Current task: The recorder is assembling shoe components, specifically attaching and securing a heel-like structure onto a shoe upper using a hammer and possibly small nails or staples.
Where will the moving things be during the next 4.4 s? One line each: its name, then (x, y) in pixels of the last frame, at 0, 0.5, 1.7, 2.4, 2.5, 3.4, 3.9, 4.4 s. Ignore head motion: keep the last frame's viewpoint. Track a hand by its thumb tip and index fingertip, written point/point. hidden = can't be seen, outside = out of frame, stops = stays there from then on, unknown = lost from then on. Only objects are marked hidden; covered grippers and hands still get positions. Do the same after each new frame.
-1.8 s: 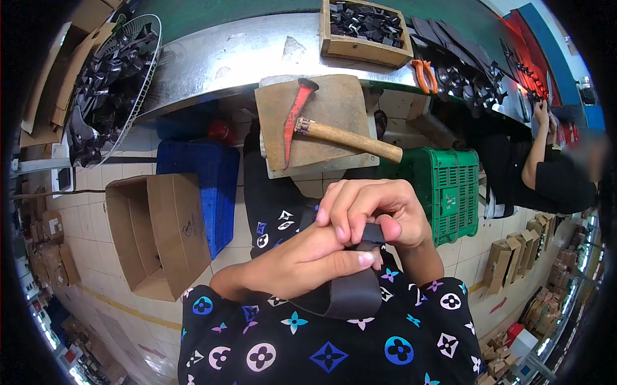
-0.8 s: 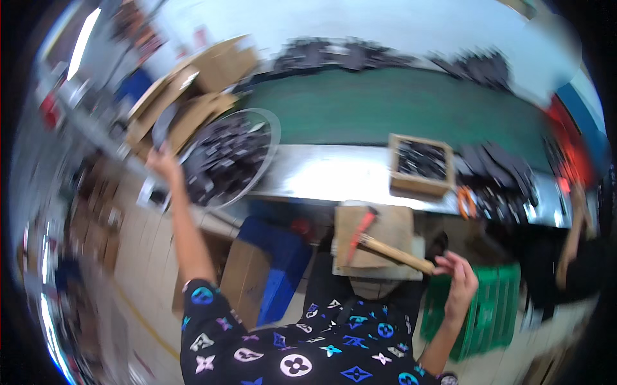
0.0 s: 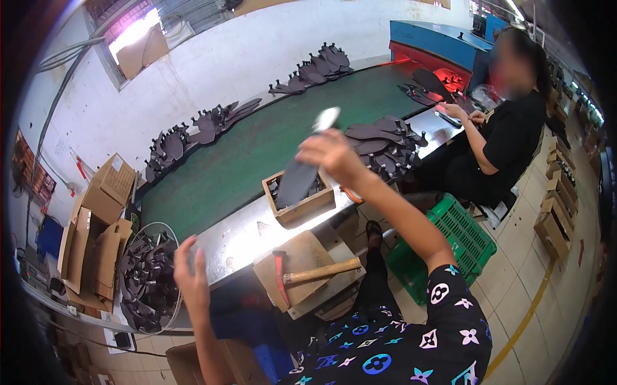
red-headed hammer with wooden handle: (305, 275) (305, 275) (389, 243) (369, 259) (370, 257) (374, 267) (290, 383) hidden
dark heeled shoe sole: (303, 171) (317, 287) (295, 284) (296, 297) (299, 297) (314, 286) (297, 249) hidden
left hand: (197, 251)/(195, 239) (305, 272)/(299, 262) (274, 261)/(254, 254) (279, 265)/(260, 252) (278, 267)/(259, 256) (281, 241)/(276, 232) (285, 230)/(280, 222) (290, 237)/(284, 228)
right hand: (318, 164)/(304, 162) (312, 270)/(297, 249) (374, 255)/(370, 258) (357, 264)/(355, 268) (357, 264)/(355, 269) (363, 278)/(361, 277) (318, 324)/(307, 317) outside/(277, 384)

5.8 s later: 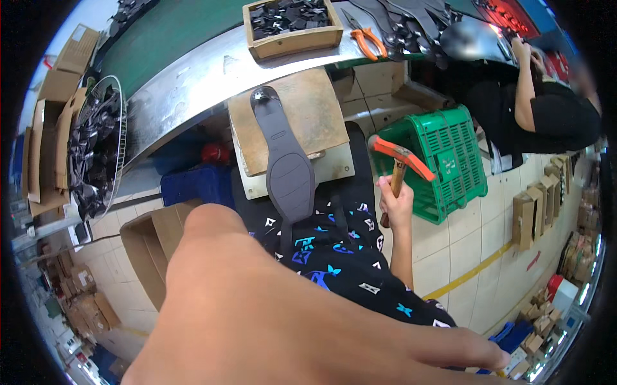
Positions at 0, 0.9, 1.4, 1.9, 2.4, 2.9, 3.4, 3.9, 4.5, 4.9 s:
red-headed hammer with wooden handle: (398, 175) (416, 188) (405, 156) (406, 90) (402, 117) (314, 71) (293, 87) (317, 80) (313, 110) (316, 100)
dark heeled shoe sole: (284, 159) (284, 159) (284, 159) (284, 159) (284, 159) (300, 151) (302, 150) (300, 151) (307, 155) (319, 223)
small black heel tip: hidden hidden hidden (319, 55) (310, 112) (280, 89) hidden hidden hidden (301, 168)
left hand: (241, 311)/(419, 277) (308, 7)/(304, 5) (284, 23)/(285, 21) (297, 69)/(298, 53) (294, 129)/(289, 117) (288, 101)/(280, 89) (280, 102)/(276, 88) (279, 105)/(277, 91) (290, 118)/(278, 85) (298, 187)/(306, 174)
right hand: (389, 182)/(386, 188) (400, 179)/(394, 179) (391, 151)/(384, 151) (360, 77)/(350, 70) (318, 127)/(317, 101) (290, 92)/(290, 81) (291, 94)/(285, 80) (312, 108)/(313, 91) (314, 134)/(311, 113) (324, 120)/(319, 102)

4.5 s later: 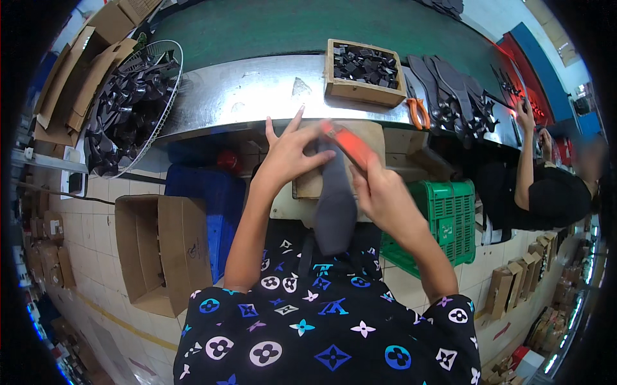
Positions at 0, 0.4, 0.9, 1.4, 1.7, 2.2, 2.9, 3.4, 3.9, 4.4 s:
red-headed hammer with wooden handle: (357, 159) (354, 149) (332, 169) stops
dark heeled shoe sole: (335, 195) (352, 257) (349, 311) (360, 322) (368, 292) (361, 245) (103, 104) (104, 110) (483, 136) (454, 235)
dark heeled shoe sole: hidden hidden hidden hidden hidden hidden (483, 126) (498, 123) (505, 299) (431, 267)
small black heel tip: hidden (352, 208) (375, 259) (382, 269) (370, 235) hidden hidden hidden hidden hidden
left hand: (331, 159)/(327, 126) (348, 223)/(353, 214) (364, 278)/(375, 277) (365, 292)/(363, 285) (359, 263)/(356, 250) (348, 218)/(340, 213) (92, 117)/(90, 123) (80, 110)/(77, 113) (470, 149)/(493, 152) (415, 264)/(466, 259)
right hand: (368, 182)/(369, 164) (366, 170)/(366, 154) (380, 273)/(366, 246) (388, 282)/(372, 257) (365, 247)/(360, 222) (350, 207)/(344, 187) (480, 120)/(487, 122) (508, 129)/(506, 127) (489, 329)/(490, 325) (439, 288)/(436, 287)

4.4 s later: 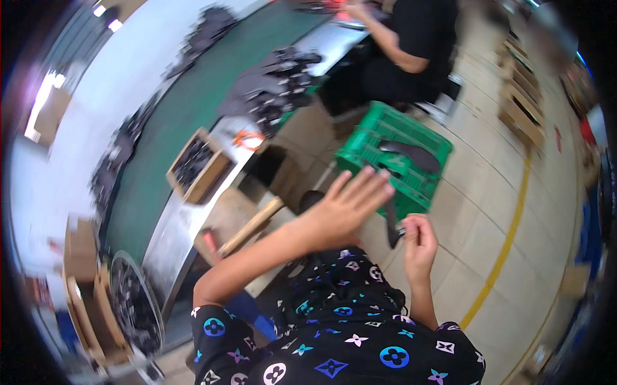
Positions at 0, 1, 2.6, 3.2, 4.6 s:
red-headed hammer with wooden handle: (239, 239) (381, 235) (215, 174) (208, 225) (224, 196)
dark heeled shoe sole: (391, 214) (241, 246) (250, 248) (257, 252) (265, 255)
small black heel tip: hidden hidden (209, 211) hidden (229, 234)
left hand: (358, 237)/(386, 186) (191, 181)/(182, 175) (214, 217)/(207, 212) (216, 223)/(204, 215) (233, 247)/(232, 240)
right hand: (409, 227)/(406, 228) (359, 239)/(360, 242) (215, 212)/(215, 206) (217, 223)/(205, 218) (233, 220)/(222, 207)

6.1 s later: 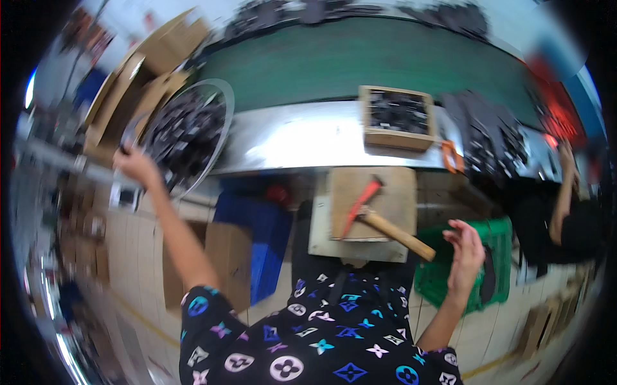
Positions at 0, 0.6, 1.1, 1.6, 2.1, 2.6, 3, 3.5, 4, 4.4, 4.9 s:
red-headed hammer with wooden handle: (381, 223) (381, 223) (381, 223) (415, 244) (440, 265) (431, 243) (448, 226) (452, 234) (456, 229) (421, 161) (375, 165)
dark heeled shoe sole: (133, 130) (171, 126) hidden hidden hidden hidden hidden hidden hidden hidden hidden
dark heeled shoe sole: hidden (469, 104) (339, 133) (365, 230) (368, 223) (368, 223) (368, 223) (368, 223) (368, 223) (363, 223) (368, 234)
small black heel tip: hidden hidden hidden hidden hidden hidden (386, 123) (389, 245) (393, 235) (392, 172) hidden
left hand: (124, 145)/(120, 152) (169, 137)/(158, 126) (332, 148)/(309, 110) (365, 188)/(345, 159) (352, 100)/(352, 98) (354, 101)/(352, 95) (382, 122)/(380, 118) (376, 251)/(376, 243) (385, 243)/(377, 230) (376, 178)/(367, 164) (366, 186)/(365, 175)
right hand: (465, 227)/(455, 219) (472, 104)/(472, 109) (384, 133)/(368, 101) (406, 254)/(416, 252) (428, 265)/(422, 270) (422, 243)/(416, 248) (429, 229)/(426, 222) (399, 262)/(394, 232) (398, 250)/(402, 230) (399, 182)/(398, 171) (378, 183)/(377, 170)

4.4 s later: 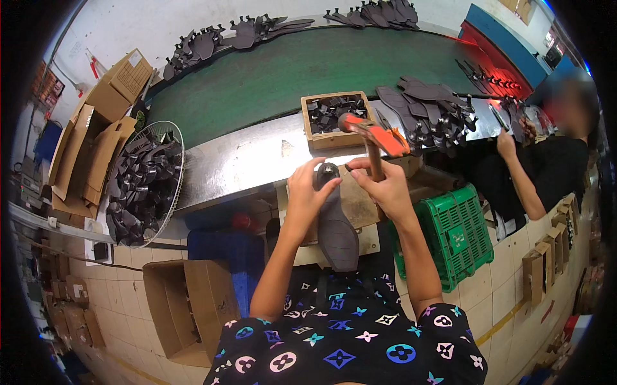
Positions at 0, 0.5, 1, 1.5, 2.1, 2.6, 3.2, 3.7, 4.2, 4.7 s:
red-headed hammer with wooden handle: (373, 152) (332, 166) (330, 178) (352, 191) (359, 195) (372, 192) (343, 213) stops
dark heeled shoe sole: (335, 221) (343, 232) (343, 233) (343, 230) (346, 232) (343, 238) (353, 315) (248, 200) (96, 199) (115, 191)
small black heel tip: (348, 167) hidden hidden hidden hidden (328, 188) (353, 266) hidden hidden hidden
left hand: (336, 177)/(326, 166) (330, 188)/(327, 178) (329, 186)/(319, 167) (329, 186)/(333, 175) (338, 200)/(312, 155) (328, 201)/(330, 185) (351, 280)/(365, 291) (189, 210)/(197, 206) (103, 186)/(102, 186) (116, 194)/(103, 195)
right hand: (356, 175)/(353, 166) (338, 181)/(335, 170) (342, 187)/(339, 175) (359, 211)/(360, 195) (368, 216)/(366, 199) (373, 213)/(375, 194) (362, 247)/(339, 269) (386, 215)/(370, 198) (413, 186)/(402, 183) (458, 98)/(462, 101)

